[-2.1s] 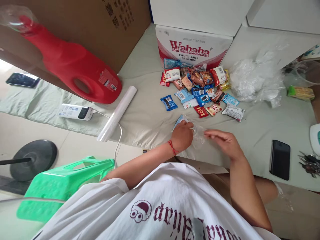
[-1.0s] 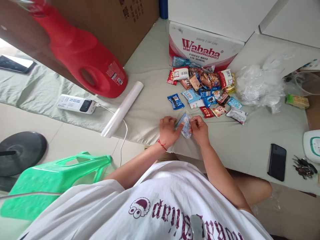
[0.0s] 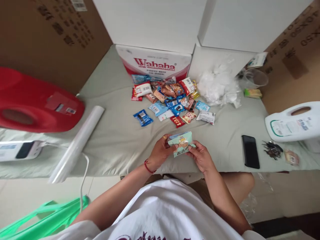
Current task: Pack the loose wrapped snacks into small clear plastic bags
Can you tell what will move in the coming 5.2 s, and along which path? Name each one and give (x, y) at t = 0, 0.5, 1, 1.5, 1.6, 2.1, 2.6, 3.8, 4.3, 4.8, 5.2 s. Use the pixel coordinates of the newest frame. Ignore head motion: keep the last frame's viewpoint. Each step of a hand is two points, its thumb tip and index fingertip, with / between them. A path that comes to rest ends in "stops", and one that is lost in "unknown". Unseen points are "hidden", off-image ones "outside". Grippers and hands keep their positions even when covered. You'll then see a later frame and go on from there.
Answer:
mint-green snack bundle in clear plastic: (181, 143) (259, 112) (258, 104) (257, 97) stops
clear plastic sheet: hidden hidden hidden hidden (227, 93) (197, 123) (173, 142) (167, 136) (170, 139) (166, 141) (164, 142)
left hand: (181, 145)/(178, 138) (149, 140)/(148, 137) (144, 148)/(144, 144) (144, 149)/(144, 146) (144, 149)/(144, 147) (153, 142)/(157, 142) (169, 138)/(169, 138) (161, 136)/(157, 138) (160, 138)/(156, 139) (170, 150)/(163, 142) (158, 139)/(158, 142)
right hand: (188, 147)/(188, 144) (258, 111)/(262, 112) unknown

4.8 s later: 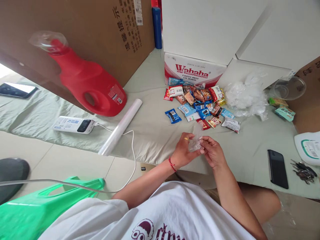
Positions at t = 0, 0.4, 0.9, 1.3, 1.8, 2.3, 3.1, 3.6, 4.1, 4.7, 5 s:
clear plastic sheet: (196, 139) (193, 140) (194, 134) (198, 139) (201, 138) (201, 139) (201, 136) (202, 135) stops
left hand: (200, 148)/(193, 139) (188, 136)/(186, 139) (180, 125)/(177, 128) (186, 129)/(182, 129) (199, 147)/(197, 146) (196, 144)/(195, 147) (190, 141)/(190, 142) (202, 147)/(202, 146) (198, 142)/(200, 143) (201, 142)/(199, 145) (198, 140)/(196, 141)
right hand: (200, 140)/(200, 139) (199, 140)/(200, 139) (216, 136)/(209, 136) (207, 136)/(208, 136) (209, 137)/(210, 139) (209, 139)/(210, 141) (213, 139)/(214, 142) (212, 138)/(212, 141) (201, 145)/(202, 145) stops

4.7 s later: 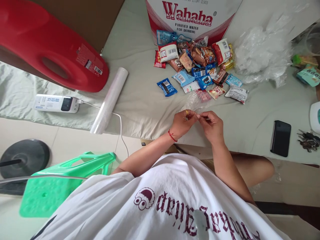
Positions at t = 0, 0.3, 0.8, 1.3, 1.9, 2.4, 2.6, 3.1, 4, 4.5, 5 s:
clear plastic sheet: (198, 105) (199, 105) (193, 103) (192, 106) (198, 111) (194, 117) (193, 116) (187, 117) (195, 123) (193, 116) (197, 123)
left hand: (198, 115)/(197, 118) (194, 113)/(193, 115) (192, 108)/(189, 110) (186, 110)/(181, 111) (175, 121)/(172, 122) (181, 105)/(180, 106) (181, 107)/(179, 107) (171, 96)/(177, 104) (174, 95)/(175, 101) (175, 99)/(177, 105) (160, 94)/(176, 106)
right hand: (198, 116)/(198, 117) (200, 117)/(200, 118) (201, 117)/(202, 117) (203, 119)/(201, 117) (209, 113)/(210, 112) (218, 112)/(209, 111) (212, 110)/(212, 109) (206, 127)/(204, 125) (226, 138)/(221, 136) (199, 133)/(199, 126) (170, 117)/(176, 110)

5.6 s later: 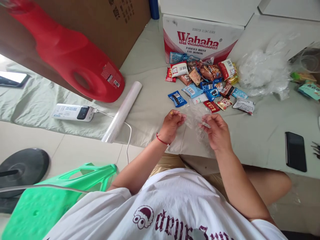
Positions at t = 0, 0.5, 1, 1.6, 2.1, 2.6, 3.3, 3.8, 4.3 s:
clear plastic sheet: (196, 121) (208, 128) (202, 125) (204, 127) (208, 131) (209, 133) (208, 132) stops
white snack packet: (243, 106) (243, 106) (243, 106) (243, 106) (243, 106) (243, 106) (243, 106) (243, 105) (234, 110)
left hand: (183, 114)/(179, 115) (182, 102)/(179, 104) (188, 116)/(195, 101) (178, 134)/(179, 138) unknown
right hand: (206, 117)/(208, 120) (243, 125)/(244, 127) (218, 128)/(218, 114) (233, 133)/(229, 134) (253, 129)/(248, 123) (222, 159)/(214, 161) (205, 155)/(204, 139) (240, 111)/(248, 98) unknown

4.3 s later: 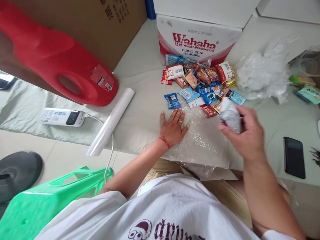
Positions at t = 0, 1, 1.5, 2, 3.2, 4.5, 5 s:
white snack packet: (232, 115) (193, 140) (193, 140) (193, 140) (193, 140) hidden hidden
light blue cracker packet: (237, 98) (236, 97) (224, 126) (197, 138) stops
left hand: (188, 125)/(186, 112) (184, 121)/(185, 112) (185, 122)/(185, 112) (184, 121)/(184, 113) (176, 121)/(178, 112) (170, 143)/(173, 138) (173, 137)/(190, 132)

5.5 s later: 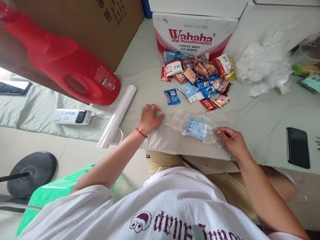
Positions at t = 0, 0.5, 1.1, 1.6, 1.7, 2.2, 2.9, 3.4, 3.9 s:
clear plastic sheet: (195, 129) (196, 127) (196, 129) (190, 125) (193, 129) (196, 129) (203, 130) (202, 129) (190, 124)
light blue cracker packet: (197, 129) (198, 128) (198, 129) (198, 127) (196, 127) (194, 127) (196, 125) (195, 126) (189, 124)
left hand: (163, 114)/(161, 112) (194, 144)/(203, 141) (192, 134)/(197, 128) (189, 134)/(197, 134) (185, 135)/(191, 135) (184, 118)/(176, 112) (195, 126)/(195, 128) (193, 130)/(196, 130) (183, 131)/(186, 125)
right hand: (218, 131)/(215, 132) (217, 132)/(215, 133) (197, 110)/(195, 109) (195, 132)/(187, 125) (194, 136)/(186, 127) (193, 139)/(181, 132) (197, 148)/(191, 141) (214, 132)/(213, 133) (195, 121)/(193, 123)

